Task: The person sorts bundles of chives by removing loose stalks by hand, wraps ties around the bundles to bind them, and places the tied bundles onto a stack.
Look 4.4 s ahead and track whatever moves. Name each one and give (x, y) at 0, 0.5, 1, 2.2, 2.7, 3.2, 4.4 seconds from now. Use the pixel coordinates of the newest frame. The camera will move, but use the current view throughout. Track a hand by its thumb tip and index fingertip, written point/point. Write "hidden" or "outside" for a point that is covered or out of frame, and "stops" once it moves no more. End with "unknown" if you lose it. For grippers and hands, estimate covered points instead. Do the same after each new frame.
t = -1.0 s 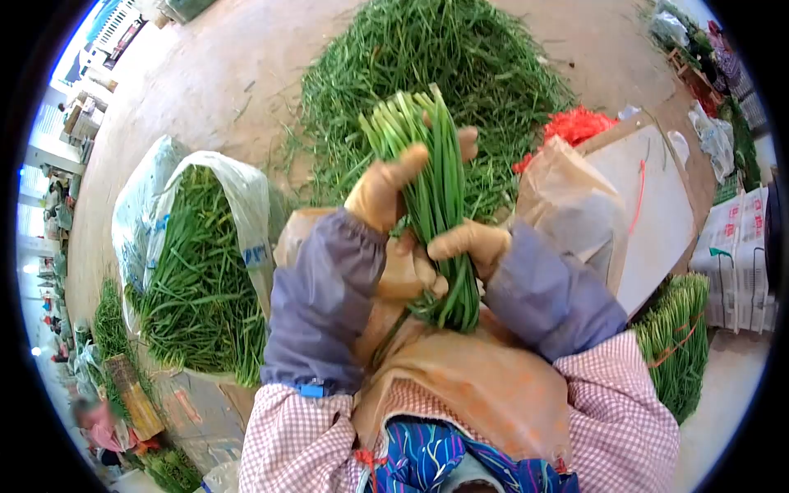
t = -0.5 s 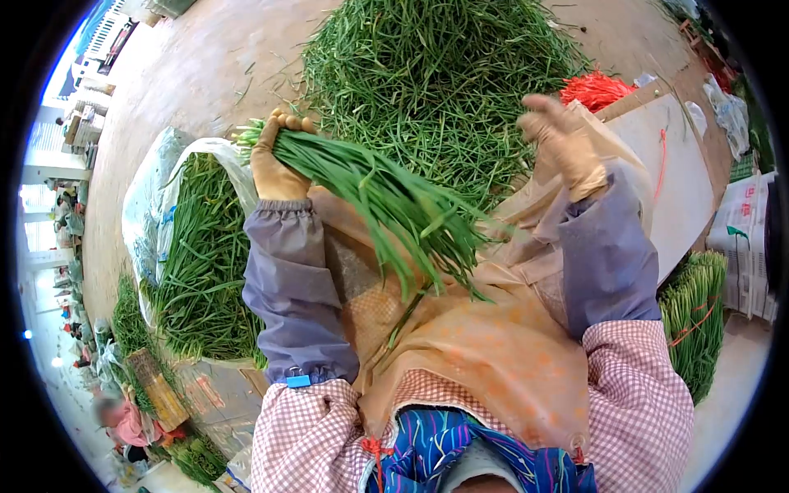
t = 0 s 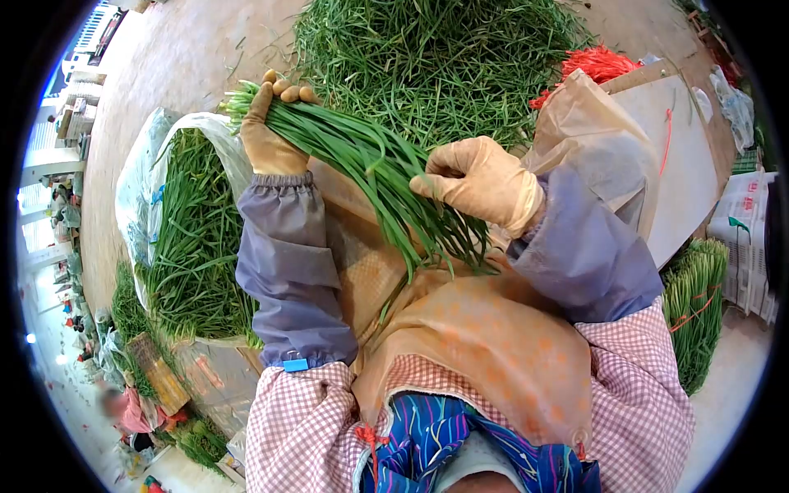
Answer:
bunch of green chives: (360, 158) (366, 161) (380, 163) (397, 142) stops
left hand: (265, 88)/(270, 75) (280, 84)/(287, 72) (282, 89)/(285, 89) (310, 87)/(311, 93) (308, 91)/(310, 97) (318, 90)/(320, 95) (316, 82)/(321, 89)
right hand: (419, 183)/(432, 190) (437, 166)/(414, 127) (506, 159)/(498, 134) (444, 164)/(456, 167) (456, 164)/(471, 180) (475, 185)/(480, 205) (475, 172)/(476, 178)

